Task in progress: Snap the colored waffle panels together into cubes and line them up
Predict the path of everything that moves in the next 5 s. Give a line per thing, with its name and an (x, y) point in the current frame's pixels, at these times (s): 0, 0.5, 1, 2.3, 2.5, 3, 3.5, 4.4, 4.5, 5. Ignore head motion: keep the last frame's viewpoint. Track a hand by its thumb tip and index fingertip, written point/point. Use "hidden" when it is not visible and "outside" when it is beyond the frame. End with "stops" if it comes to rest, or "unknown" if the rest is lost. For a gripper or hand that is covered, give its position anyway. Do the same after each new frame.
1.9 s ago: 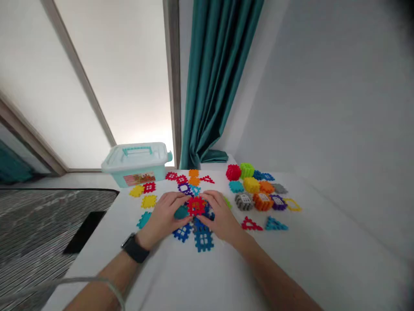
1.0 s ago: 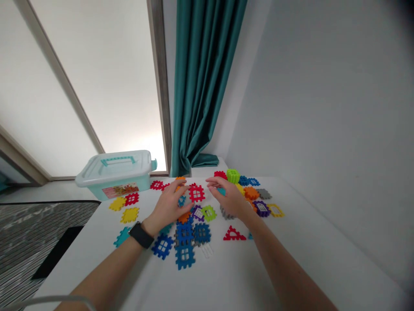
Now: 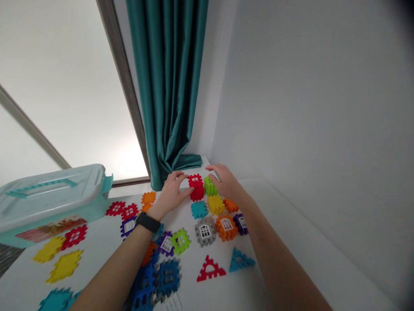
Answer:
left hand: (192, 188)/(190, 178) (192, 189)/(191, 181) (193, 189)/(192, 181) (193, 191)/(192, 183) (193, 191)/(192, 183) (192, 190)/(191, 181) (192, 188)/(192, 181) (140, 211)/(145, 204) (133, 217)/(138, 210) (76, 256)/(87, 244)
right hand: (210, 176)/(203, 170) (206, 185)/(203, 180) (204, 187)/(203, 183) (204, 189)/(203, 186) (204, 189)/(203, 185) (205, 188)/(204, 183) (203, 189)/(201, 183) (166, 212)/(163, 205) (157, 218)/(155, 211) (124, 247)/(120, 247)

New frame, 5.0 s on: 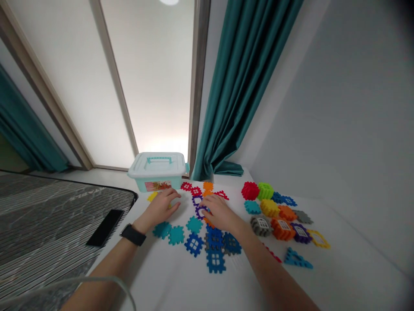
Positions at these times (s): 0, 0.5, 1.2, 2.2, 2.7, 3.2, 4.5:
yellow square waffle panel: (153, 196) (155, 198) (159, 196) (205, 225) stops
left hand: (179, 204)/(182, 200) (156, 202)/(155, 197) (159, 202)/(159, 195) (198, 236)/(202, 227) (200, 238)/(203, 231) (198, 237)/(200, 221) (196, 237)/(199, 221)
right hand: (203, 210)/(199, 210) (184, 217)/(180, 216) (195, 225)/(188, 221) (209, 236)/(209, 212) (208, 239)/(206, 217) stops

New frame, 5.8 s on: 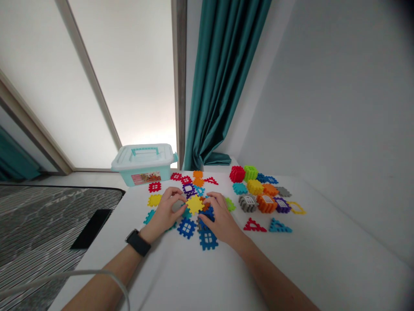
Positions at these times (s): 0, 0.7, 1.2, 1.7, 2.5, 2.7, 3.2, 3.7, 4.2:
yellow square waffle panel: (195, 205) (197, 210) (197, 211) (198, 210) (197, 211) (198, 213) (197, 215) (199, 210) (197, 207)
left hand: (185, 204)/(186, 204) (186, 209)/(190, 206) (190, 221)/(192, 205) (190, 221)/(193, 204) (191, 221)/(193, 210) (192, 220)/(195, 212) (191, 207)/(190, 215) (194, 212)/(195, 212) (192, 217)/(191, 202)
right hand: (202, 214)/(203, 206) (203, 220)/(200, 201) (203, 221)/(200, 202) (203, 220)/(201, 201) (207, 214)/(200, 215) (207, 214)/(202, 214) (204, 207)/(204, 213) (205, 209)/(202, 211) (202, 218)/(202, 198)

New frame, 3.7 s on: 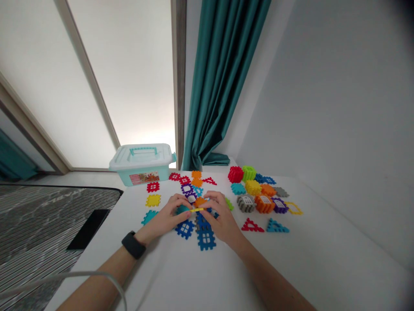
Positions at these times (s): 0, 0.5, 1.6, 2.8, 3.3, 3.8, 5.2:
yellow square waffle panel: (197, 210) (195, 207) (220, 199) (255, 181) (255, 183) stops
left hand: (192, 212)/(193, 212) (190, 217)/(189, 202) (215, 208)/(214, 195) (255, 185)/(252, 177) (250, 183)/(249, 178) (249, 185)/(249, 182) (249, 187)/(248, 185)
right hand: (203, 210)/(200, 211) (200, 218)/(200, 199) (224, 207)/(226, 193) (265, 186)/(261, 178) (264, 187)/(260, 179) (263, 189)/(259, 182) (263, 190)/(258, 183)

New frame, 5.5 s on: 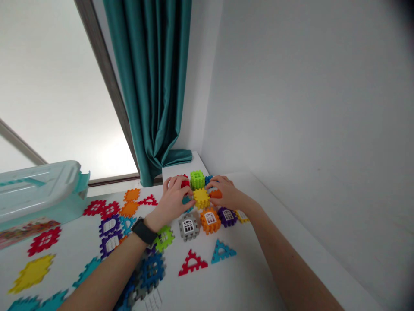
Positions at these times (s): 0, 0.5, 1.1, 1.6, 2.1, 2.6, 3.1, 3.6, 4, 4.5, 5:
turquoise square waffle panel: hidden hidden hidden hidden (92, 276) (92, 276) (89, 276) (81, 271) (83, 264) (91, 263) (82, 259)
left hand: (193, 201)/(192, 199) (192, 200)/(191, 197) (185, 201)/(184, 196) (134, 215)/(137, 212) (85, 264)/(98, 261) (65, 298)/(80, 286) (68, 299)/(72, 292) (57, 299)/(53, 295) (62, 290)/(51, 294) (71, 285)/(65, 289) (62, 282)/(54, 287)
right hand: (212, 200)/(206, 191) (212, 199)/(206, 191) (198, 202)/(193, 196) (158, 228)/(153, 220) (122, 270)/(113, 264) (114, 285)/(101, 279) (115, 284)/(101, 280) (119, 279)/(104, 276) (106, 286)/(98, 276) (110, 275)/(105, 279) (106, 284)/(103, 289)

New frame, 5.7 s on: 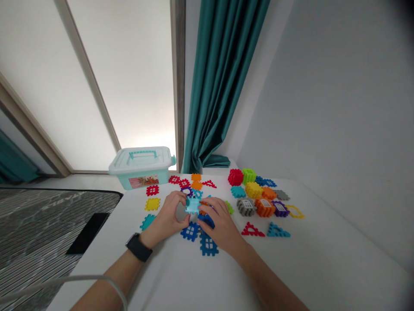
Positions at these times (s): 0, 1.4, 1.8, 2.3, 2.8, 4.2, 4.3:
turquoise square waffle panel: (193, 206) (199, 208) (196, 211) (196, 214) (198, 212) stops
left hand: (185, 215)/(186, 208) (188, 207)/(192, 206) (188, 205)/(188, 208) (188, 206)/(189, 209) (193, 221)/(193, 203) stops
right hand: (201, 219)/(197, 211) (209, 212)/(206, 209) (206, 219)/(203, 203) (205, 222)/(201, 209) (206, 219)/(204, 206) (205, 221)/(202, 203) (205, 221)/(202, 203)

